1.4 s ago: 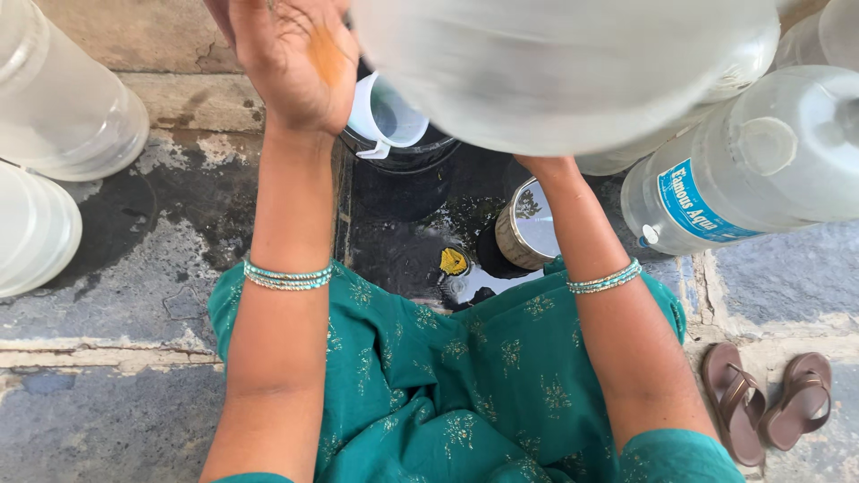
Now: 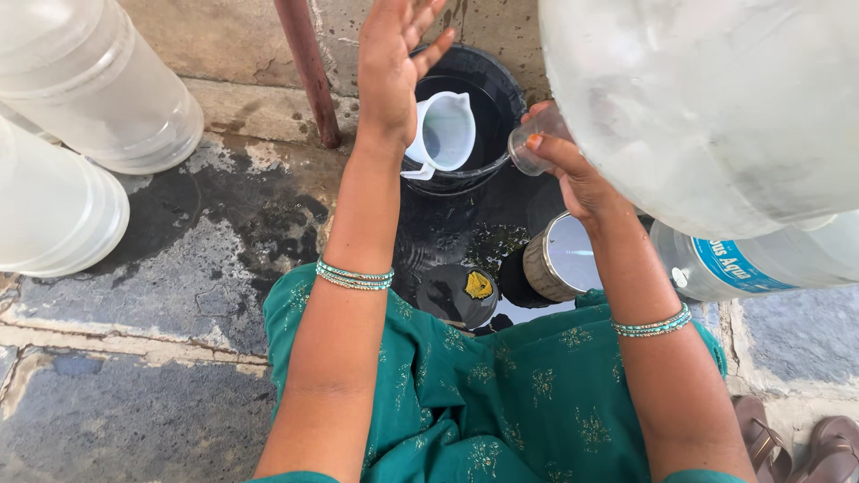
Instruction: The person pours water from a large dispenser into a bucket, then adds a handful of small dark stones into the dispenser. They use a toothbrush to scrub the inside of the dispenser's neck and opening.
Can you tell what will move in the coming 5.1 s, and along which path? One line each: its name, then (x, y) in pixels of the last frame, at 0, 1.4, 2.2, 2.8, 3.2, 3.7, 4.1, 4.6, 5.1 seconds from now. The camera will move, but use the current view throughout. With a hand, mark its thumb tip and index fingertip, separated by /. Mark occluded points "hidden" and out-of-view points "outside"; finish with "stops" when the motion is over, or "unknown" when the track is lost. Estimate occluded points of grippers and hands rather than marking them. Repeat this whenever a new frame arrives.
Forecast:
large clear plastic water jug: (705, 107) (654, 75) (655, 69) (642, 86) (601, 77) (613, 80) (692, 91) (641, 73) (543, 45)
left hand: (389, 4)/outside (463, 94)/(535, 98) (484, 97)/(561, 121) (477, 97)/(548, 116) (482, 103)/(555, 118) (484, 101)/(555, 114) (479, 105)/(559, 112) (481, 104)/(545, 109) (481, 110)/(528, 101)
right hand: (538, 147)/(541, 112) (543, 110)/(553, 99) (546, 110)/(578, 87) (532, 118)/(560, 94) (521, 127)/(567, 91) (526, 121)/(579, 86) (547, 124)/(577, 103) (546, 125)/(558, 102) (502, 123)/(561, 95)

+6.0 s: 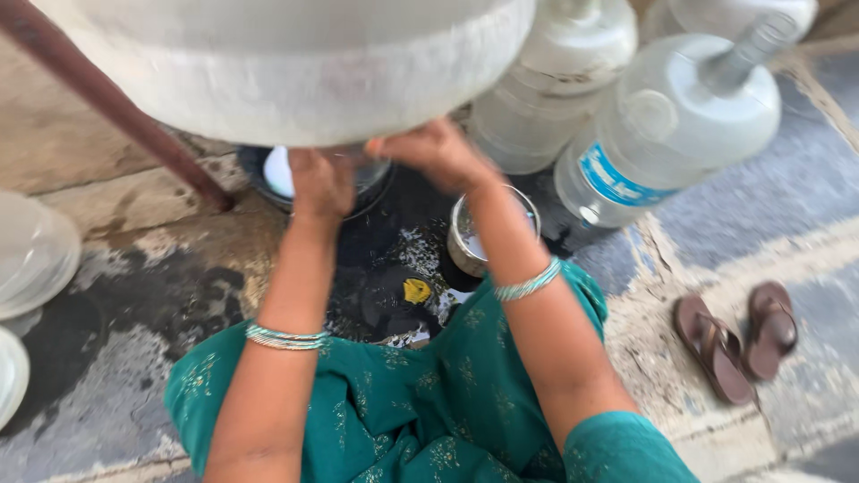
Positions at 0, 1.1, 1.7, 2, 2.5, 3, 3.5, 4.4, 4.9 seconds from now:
large clear plastic water jug: (295, 67) (703, 282) (685, 286) (711, 287) (758, 289) (730, 216) stops
large whitish plastic water jug: (9, 376) (9, 376) (9, 376) (9, 376) (9, 376) (9, 376) (9, 376) (9, 376) outside
left hand: (349, 137)/(334, 103) (762, 220)/(784, 222) unknown
right hand: (385, 138)/(379, 109) (633, 308)/(614, 279) (649, 312)/(622, 286) (673, 322)/(634, 323) (678, 335)/(685, 334) (591, 309)/(593, 308) (460, 224)/(459, 196) (418, 323)/(410, 310) unknown

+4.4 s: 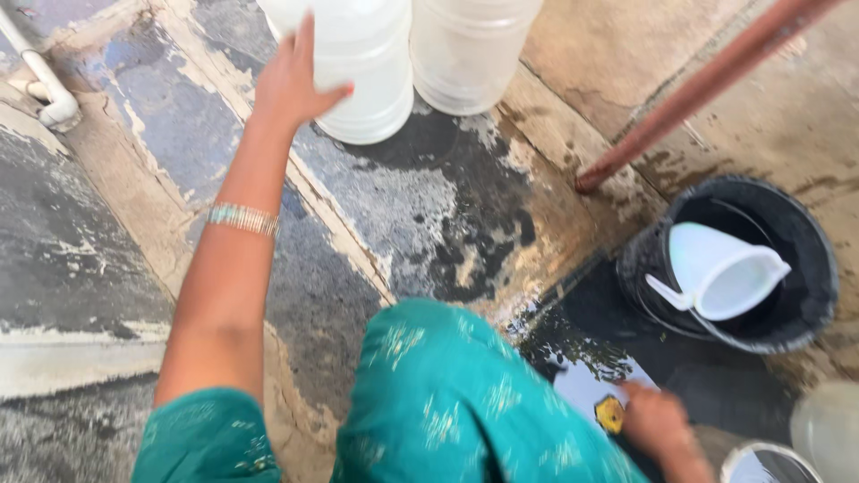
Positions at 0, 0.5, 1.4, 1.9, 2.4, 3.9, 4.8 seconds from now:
large whitish plastic water jug: (352, 60) (317, 53) (627, 312) outside outside outside outside
left hand: (353, 87)/(306, 5) outside (685, 260)/(663, 235) outside outside outside outside

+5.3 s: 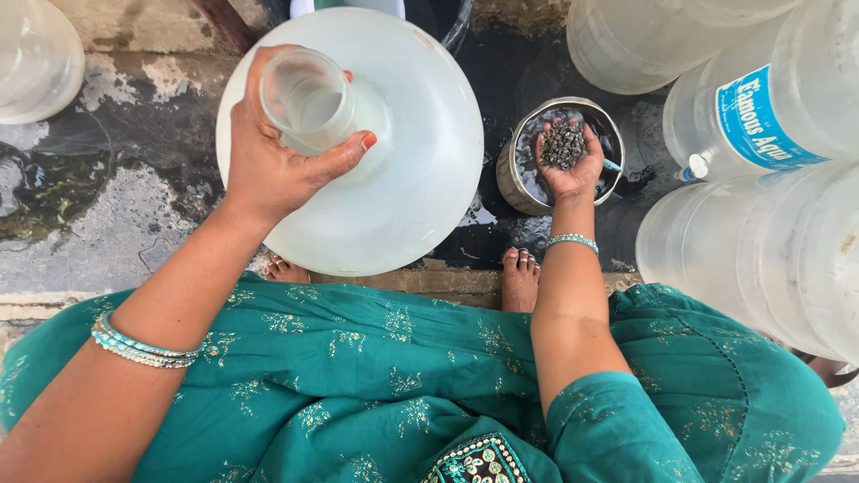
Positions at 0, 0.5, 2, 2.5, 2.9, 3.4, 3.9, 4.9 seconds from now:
large whitish plastic water jug: (352, 145) (354, 160) (424, 167) (420, 168) (415, 168) (416, 162) (391, 159) (328, 146)
handful of small dark stones: (564, 145) (576, 146) (691, 94) (664, 106) (663, 109) (672, 98) (580, 145) hidden
left hand: (371, 144)/(317, 72) (420, 146)/(390, 58) (581, 162)/(596, 94) (593, 162)/(599, 98) (582, 163)/(598, 101) (583, 157)/(598, 89) (495, 176)/(505, 88) (373, 170)/(354, 107)
right hand: (587, 130)/(575, 125) (603, 133)/(596, 122) (761, 67)/(728, 51) (756, 60)/(711, 78) (725, 79)/(693, 77) (750, 69)/(691, 63) (591, 119)/(580, 120) (519, 182)/(525, 177)

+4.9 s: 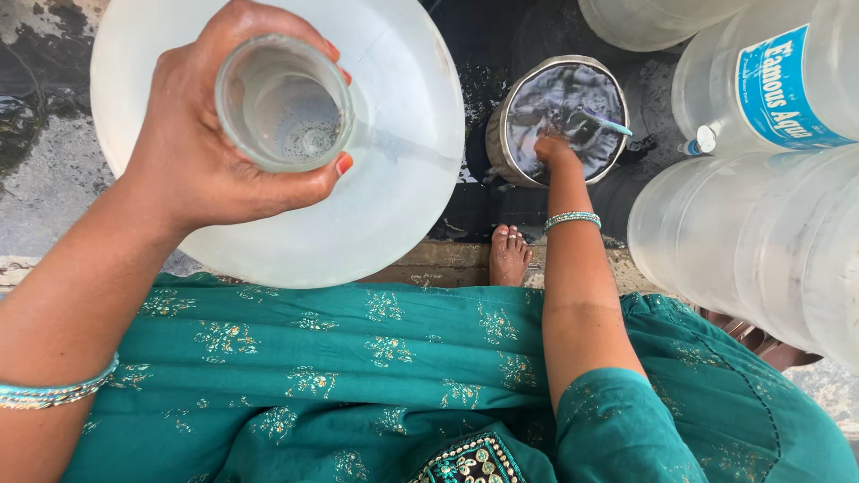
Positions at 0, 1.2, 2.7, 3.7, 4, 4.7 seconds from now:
large whitish plastic water jug: (282, 134) (292, 160) (415, 134) (401, 126) (367, 142) (128, 159)
handful of small dark stones: hidden (582, 115) (728, 63) (745, 70) (646, 96) hidden
left hand: (347, 167)/(318, 78) (377, 197)/(377, 95) (611, 136)/(632, 54) (606, 140)/(637, 53) (511, 168)/(525, 75) (136, 146)/(45, 25)
right hand: (520, 147)/(527, 141) (607, 93)/(595, 90) (855, 18)/(787, 1) outside/(816, 0) (692, 60)/(660, 58) (524, 135)/(543, 112)

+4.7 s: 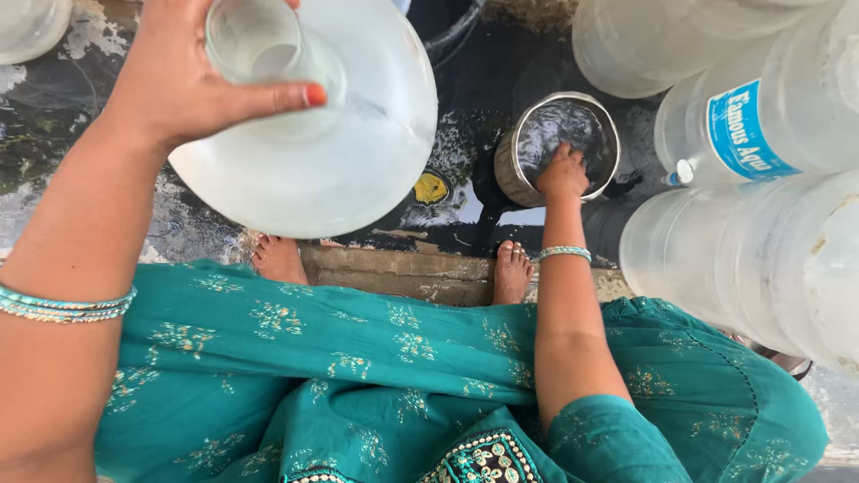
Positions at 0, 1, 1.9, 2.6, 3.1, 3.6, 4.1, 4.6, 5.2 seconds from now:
large whitish plastic water jug: (306, 114) (295, 134) (342, 158) (391, 173) (376, 176) (357, 161) (358, 163) (347, 162) (331, 167)
purple and teal toothbrush: hidden (481, 72) (608, 36) (684, 92) (614, 96) (502, 124) (449, 130) hidden (42, 207)
left hand: (317, 104)/(282, 15) (339, 76)/(271, 13) (340, 157)/(367, 90) (444, 132)/(416, 67) (394, 132)/(383, 65) (381, 126)/(373, 40) (372, 140)/(374, 51) (371, 160)/(393, 91) (373, 181)/(390, 104)
right hand: (543, 161)/(560, 143) (507, 79)/(515, 68) outside/(602, 4) (568, 7)/(585, 11) (562, 16)/(593, 14) (555, 29)/(569, 3) outside outside (304, 53)/(356, 69)

